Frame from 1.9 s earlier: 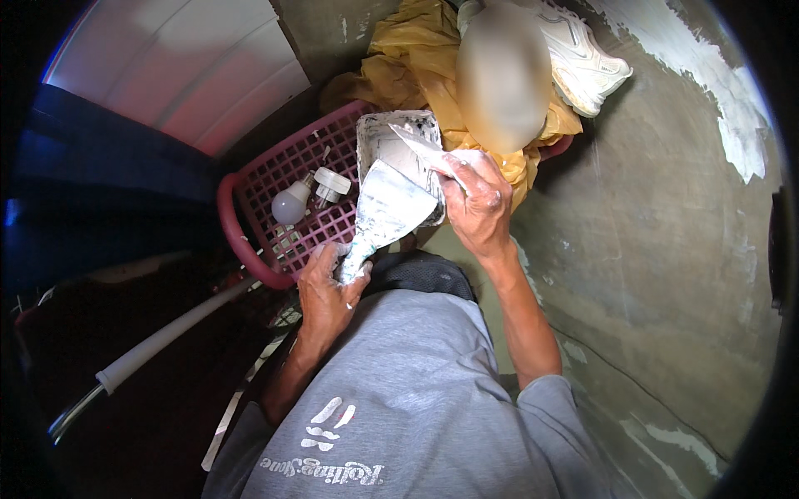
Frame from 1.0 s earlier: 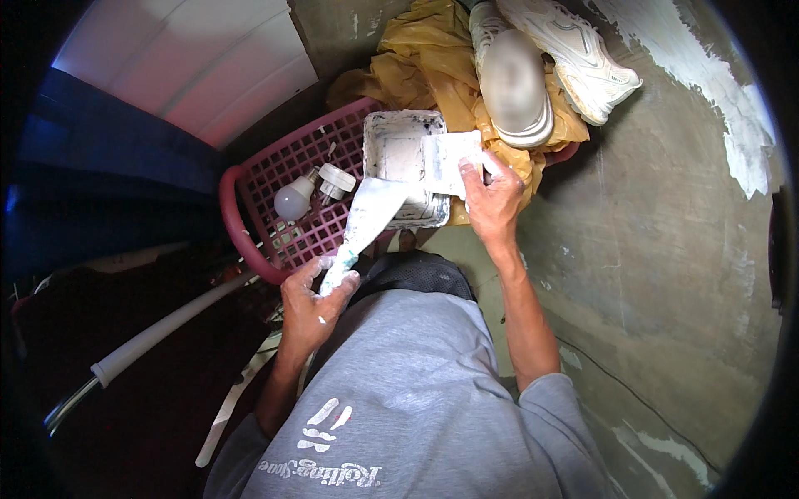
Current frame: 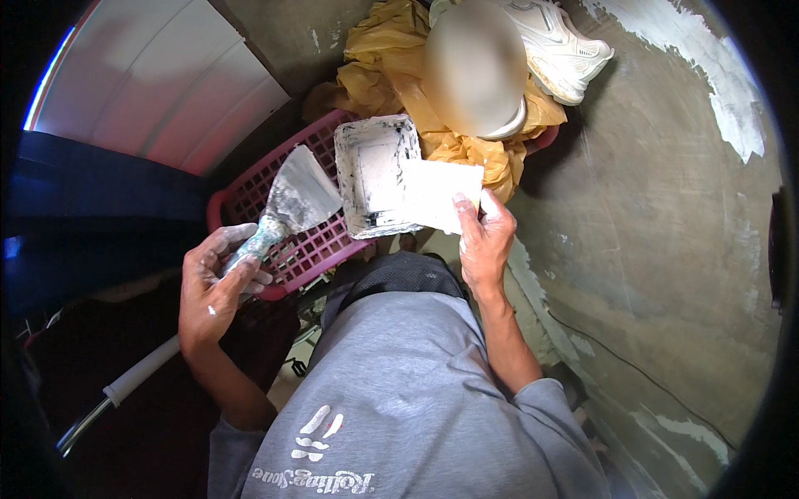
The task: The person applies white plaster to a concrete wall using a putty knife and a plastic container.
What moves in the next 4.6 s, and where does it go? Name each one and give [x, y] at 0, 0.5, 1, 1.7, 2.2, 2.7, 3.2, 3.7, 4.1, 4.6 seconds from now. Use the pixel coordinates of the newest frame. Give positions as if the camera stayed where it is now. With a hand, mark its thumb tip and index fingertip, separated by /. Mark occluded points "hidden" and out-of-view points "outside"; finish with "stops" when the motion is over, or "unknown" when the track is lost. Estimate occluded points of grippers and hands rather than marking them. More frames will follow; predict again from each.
metal putty knife with teal handle: [286, 210] [269, 186] [298, 199] [342, 226] [349, 218] [350, 218] [332, 224] [356, 158] [370, 102] [369, 99]
flat rectangular scraper with red grip: [442, 196] [435, 194] [437, 178] [376, 127] [369, 127] [364, 133] [408, 160] [443, 192] [404, 196] [359, 196]
left hand: [254, 261]/[256, 232] [242, 241]/[244, 215] [267, 250]/[270, 229] [318, 255]/[320, 236] [329, 241]/[327, 228] [332, 247]/[328, 227] [313, 264]/[312, 242] [330, 162]/[319, 111] [373, 101]/[365, 79] [374, 114]/[370, 100]
right hand: [458, 196]/[459, 202] [446, 198]/[447, 195] [450, 192]/[453, 182] [391, 132]/[381, 128] [388, 127]/[375, 122] [386, 132]/[373, 127] [422, 159]/[423, 149] [460, 194]/[464, 197] [417, 203]/[419, 191] [360, 207]/[363, 190]

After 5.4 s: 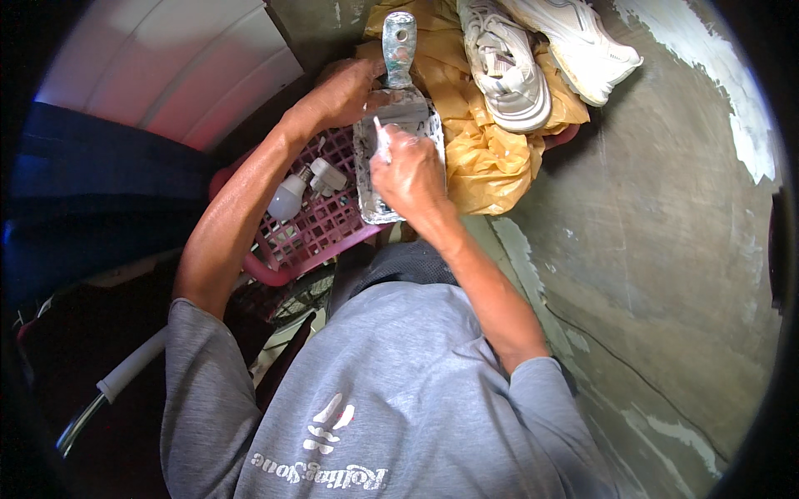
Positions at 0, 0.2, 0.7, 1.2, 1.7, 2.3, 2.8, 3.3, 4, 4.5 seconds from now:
metal putty knife with teal handle: [399, 82] [401, 79] [403, 80] [398, 84] [401, 87] [401, 83] [402, 82] [394, 71] [393, 92] [388, 122]
flat rectangular scraper with red grip: [382, 138] [383, 135] [376, 152] [381, 213] [377, 196] [439, 151] [428, 170] [458, 178] [479, 169] [454, 111]
left hand: [391, 95]/[395, 78] [394, 96]/[398, 78] [395, 96]/[400, 76] [396, 96]/[400, 77] [396, 96]/[402, 75] [400, 97]/[406, 72] [401, 95]/[406, 74] [406, 78]/[399, 63] [396, 90]/[395, 95] [379, 128]/[361, 101]
right hand: [381, 151]/[386, 144] [391, 148]/[387, 136] [391, 164]/[381, 146] [408, 221]/[393, 208] [396, 210]/[387, 200] [450, 154]/[450, 136] [448, 174]/[443, 162] [478, 194]/[472, 167] [499, 192]/[499, 174] [481, 143]/[476, 108]

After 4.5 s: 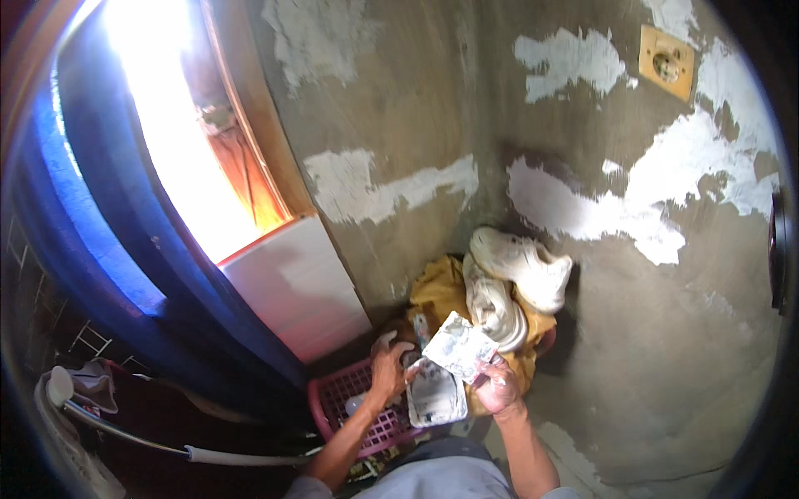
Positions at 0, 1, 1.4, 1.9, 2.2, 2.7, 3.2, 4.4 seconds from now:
flat rectangular scraper with red grip: [459, 347] [357, 153] [355, 89] [339, 132] [342, 131] [314, 100] [339, 45] [352, 125]
left hand: [421, 363]/[409, 346] [345, 419]/[333, 405] [345, 419]/[333, 405] [344, 418]/[331, 404] [349, 419]/[333, 405] [347, 419]/[332, 406] [349, 419]/[334, 405] [348, 412]/[334, 403]
right hand: [477, 362]/[472, 342] [370, 180]/[360, 155] [373, 103]/[388, 93] [353, 143]/[369, 143] [369, 171]/[357, 159] [352, 119]/[355, 106] [368, 65]/[355, 47] [357, 156]/[344, 132]

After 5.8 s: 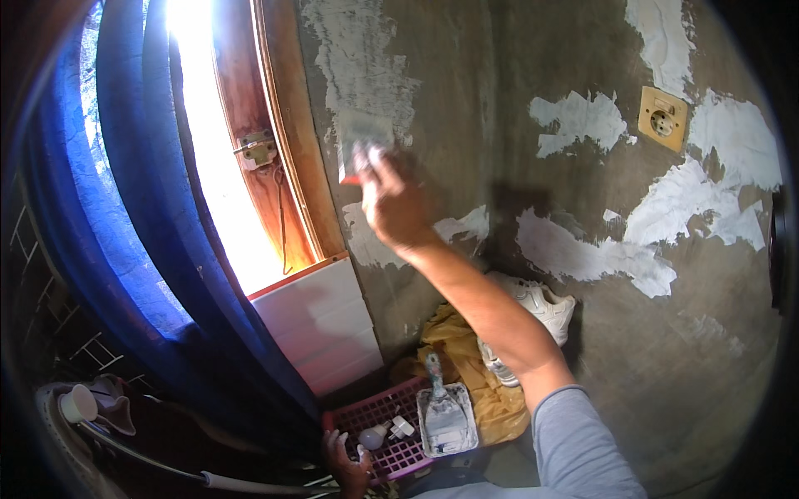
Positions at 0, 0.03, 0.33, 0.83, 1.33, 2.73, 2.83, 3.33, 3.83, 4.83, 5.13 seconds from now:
flat rectangular scraper with red grip: [365, 147] [353, 156] [361, 157] [356, 129] [383, 147] [346, 138] [347, 104] [400, 116] [415, 126] [375, 186] [410, 72]
right hand: [366, 183]/[357, 151] [358, 190]/[349, 158] [377, 187]/[364, 153] [369, 160]/[359, 128] [406, 173]/[394, 146] [376, 164]/[361, 140] [373, 129]/[358, 105] [409, 150]/[401, 119] [426, 145]/[414, 123] [389, 215]/[373, 185] [422, 104]/[408, 72]

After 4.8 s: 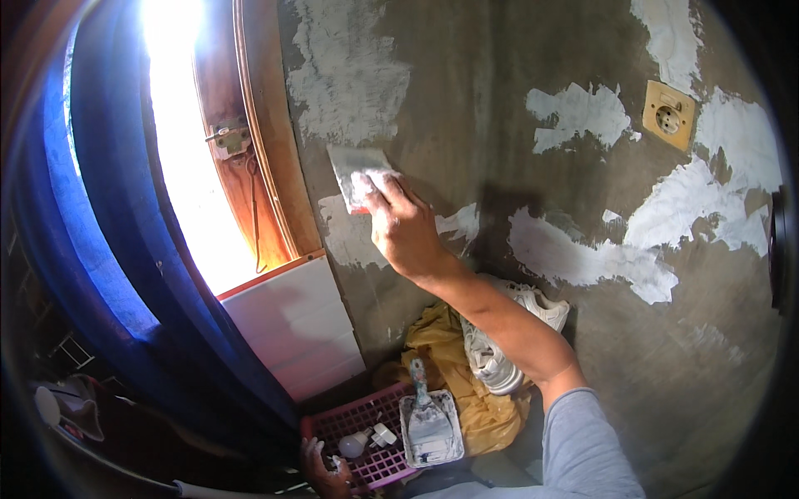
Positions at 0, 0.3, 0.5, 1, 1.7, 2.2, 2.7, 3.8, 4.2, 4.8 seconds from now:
flat rectangular scraper with red grip: [362, 177] [406, 51] [375, 62] [379, 41] [346, 39] [362, 10] [332, 165] outside outside outside
right hand: [377, 209]/[360, 176] [418, 87]/[404, 51] [386, 106]/[369, 79] [399, 77]/[384, 55] [365, 68]/[353, 38] [390, 28]/[371, 7] [358, 186]/[336, 173] outside [392, 1]/outside outside

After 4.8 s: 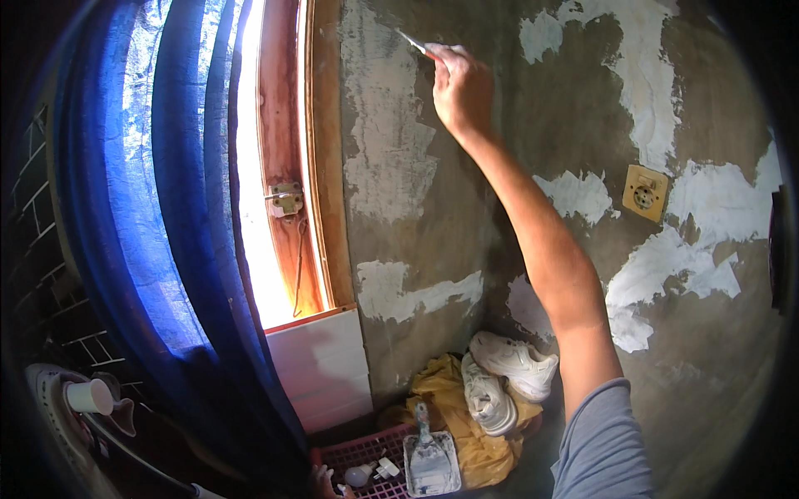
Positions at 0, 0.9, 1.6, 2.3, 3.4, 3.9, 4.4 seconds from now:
flat rectangular scraper with red grip: [416, 44] [385, 113] [412, 81] [381, 80] [378, 120] [376, 2] [369, 111]
right hand: [439, 58]/[427, 46] [409, 127]/[397, 118] [419, 100]/[419, 92] [391, 91]/[395, 90] [395, 138]/[379, 123] [395, 13]/[384, 0] [392, 129]/[374, 113]

